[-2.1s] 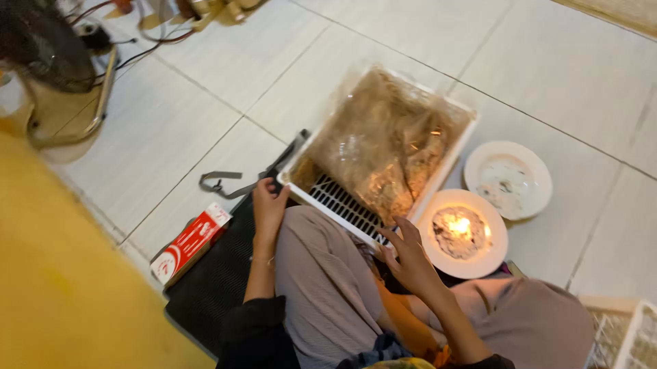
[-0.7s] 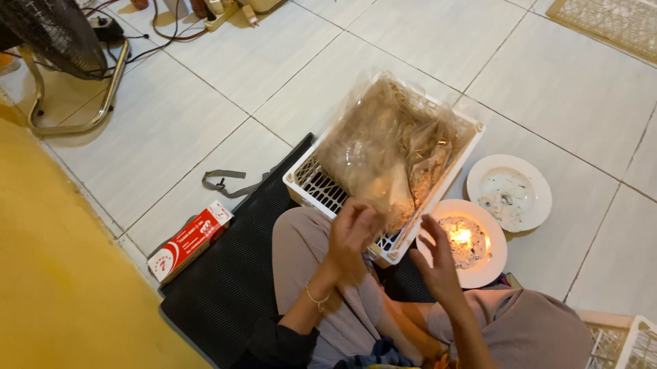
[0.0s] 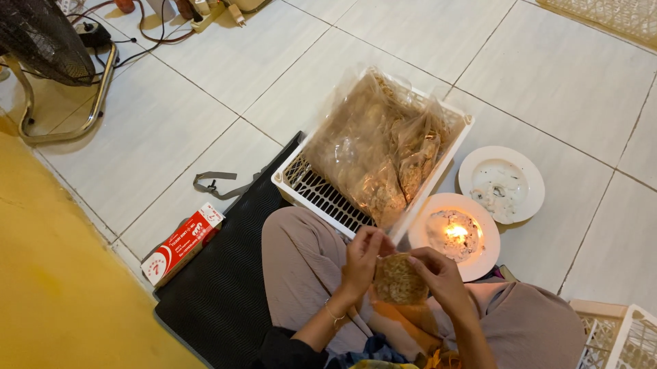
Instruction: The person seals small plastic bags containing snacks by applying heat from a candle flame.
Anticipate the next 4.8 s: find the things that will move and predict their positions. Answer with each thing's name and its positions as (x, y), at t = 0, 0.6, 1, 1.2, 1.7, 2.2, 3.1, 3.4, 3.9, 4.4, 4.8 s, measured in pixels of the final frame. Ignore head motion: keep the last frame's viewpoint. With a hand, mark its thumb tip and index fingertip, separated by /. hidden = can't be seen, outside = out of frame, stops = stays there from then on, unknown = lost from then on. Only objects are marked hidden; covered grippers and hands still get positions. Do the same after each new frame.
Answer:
small clear plastic bag of snacks: (398, 277) (353, 279) (354, 275) (358, 277) (362, 271) (359, 270) (407, 282) (432, 294) (451, 293) (445, 289) (438, 282)
left hand: (380, 235)/(387, 240) (318, 257)/(328, 257) (321, 264)/(321, 255) (328, 266)/(329, 255) (337, 269)/(340, 257) (336, 270)/(335, 255) (385, 283)/(392, 268) (430, 283)/(432, 272) (452, 281)/(448, 280) (451, 280)/(443, 278) (449, 267)/(441, 268)
right hand: (412, 260)/(407, 258) (384, 257)/(380, 247) (388, 265)/(384, 246) (391, 265)/(381, 252) (389, 272)/(387, 250) (387, 272)/(389, 257) (434, 284)/(432, 277) (436, 281)/(436, 274) (459, 284)/(458, 278) (453, 281)/(448, 278) (458, 267)/(448, 265)

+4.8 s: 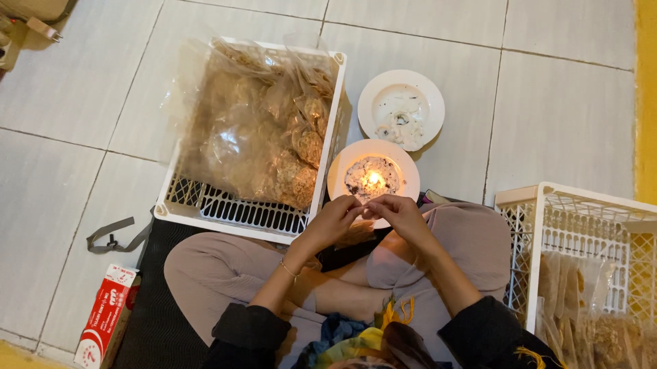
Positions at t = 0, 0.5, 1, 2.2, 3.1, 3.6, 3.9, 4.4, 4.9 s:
left hand: (361, 211)/(357, 213) (362, 199)/(359, 201) (362, 195)/(358, 197) (362, 202)/(359, 204) (362, 209)/(361, 208) stops
right hand: (372, 205)/(365, 206) (376, 191)/(364, 195) (373, 195)/(368, 195) (381, 204)/(374, 196) (374, 204)/(370, 203) (389, 194)/(372, 194) (380, 200)/(367, 202) (381, 199)/(366, 203) (382, 201)/(372, 208)

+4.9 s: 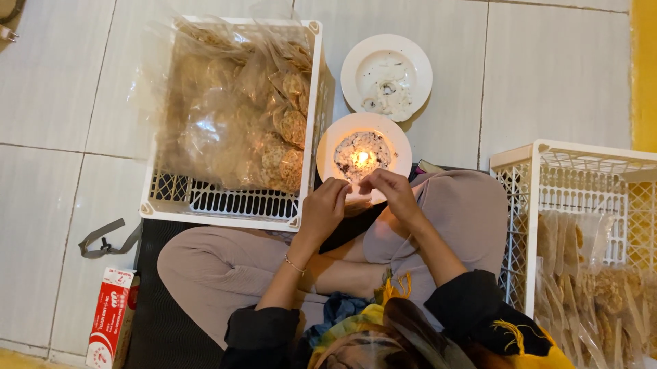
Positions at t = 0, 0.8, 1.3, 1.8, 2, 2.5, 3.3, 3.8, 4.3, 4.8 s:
small clear plastic bag of snacks: (356, 203) (357, 203) (359, 201) (362, 199) (365, 198) (368, 196) (365, 196) (368, 198) (373, 201) (350, 206)
left hand: (347, 188)/(347, 189) (348, 189)/(347, 188) (349, 186)/(346, 186) (346, 184)/(344, 185) (344, 183)/(342, 185) (343, 185)/(343, 186) (339, 185)/(334, 192) (350, 185)/(347, 174) (361, 190)/(358, 190) (338, 191)/(338, 194)
right hand: (372, 177)/(362, 185) (360, 185)/(355, 183) (366, 182)/(363, 178) (380, 175)/(376, 170) (383, 172)/(380, 169) (386, 171)/(384, 169) (387, 171)/(384, 170) (377, 178)/(374, 176) (377, 182)/(373, 182) (375, 214)/(380, 213)

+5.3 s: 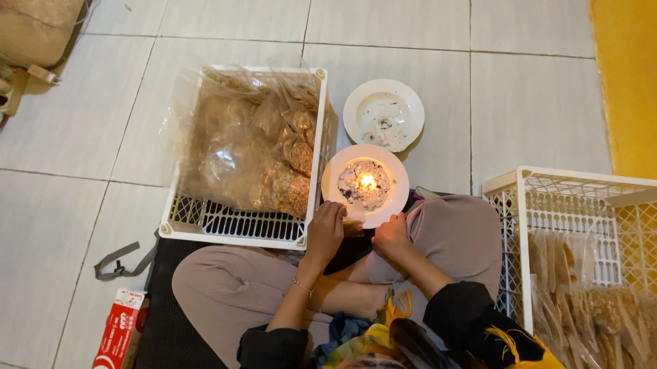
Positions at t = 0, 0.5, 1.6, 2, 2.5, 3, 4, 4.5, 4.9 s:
left hand: (342, 209)/(342, 212) (342, 209)/(341, 214) (348, 212)/(343, 212) (348, 210)/(345, 212) (348, 211)/(347, 220) (345, 213)/(341, 228) (349, 217)/(345, 223) (344, 216)/(344, 220) (348, 211)/(343, 214)
right hand: (376, 239)/(385, 240) (371, 240)/(375, 240) (360, 209)/(357, 208) (361, 207)/(357, 208) (362, 208)/(357, 203) (354, 225)/(348, 213) (356, 220)/(354, 215) (361, 209)/(356, 210) (363, 205)/(358, 203)

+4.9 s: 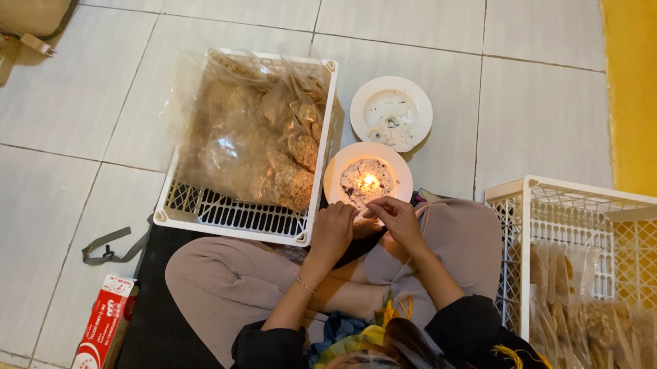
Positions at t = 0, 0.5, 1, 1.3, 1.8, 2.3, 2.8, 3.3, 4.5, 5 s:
right hand: (372, 207)/(367, 205) (382, 197)/(368, 197) (368, 208)/(363, 208) (371, 206)/(368, 204) (381, 200)/(377, 199) (385, 200)/(381, 198) (385, 199)/(382, 198) (386, 199)/(384, 199) (367, 209)/(364, 209) (372, 208)/(367, 210)

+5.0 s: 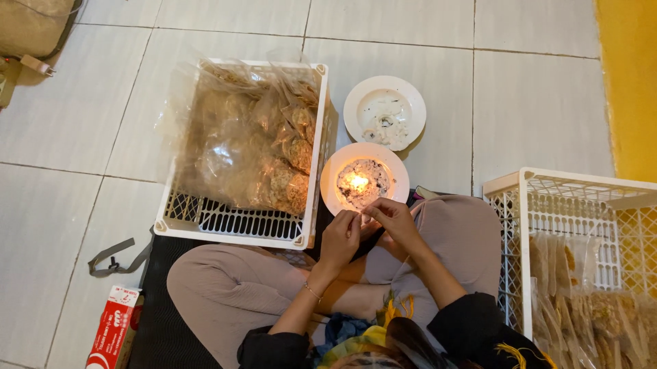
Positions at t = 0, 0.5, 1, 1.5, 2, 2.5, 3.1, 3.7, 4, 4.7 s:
left hand: (359, 217)/(358, 217) (361, 220)/(359, 219) (358, 218)/(356, 221) (358, 218)/(355, 221) (358, 218)/(356, 221) (358, 217)/(357, 220) (361, 217)/(360, 220) (367, 222)/(366, 220) (370, 225)/(368, 224) (371, 226)/(363, 230)
right hand: (368, 209)/(364, 212) (379, 203)/(380, 208) (391, 215)/(403, 214) (392, 210)/(407, 205) (399, 208)/(410, 213) (417, 226)/(416, 217) (383, 221)/(384, 225) (374, 216)/(370, 217) (380, 211)/(377, 209) (391, 200)/(389, 199)

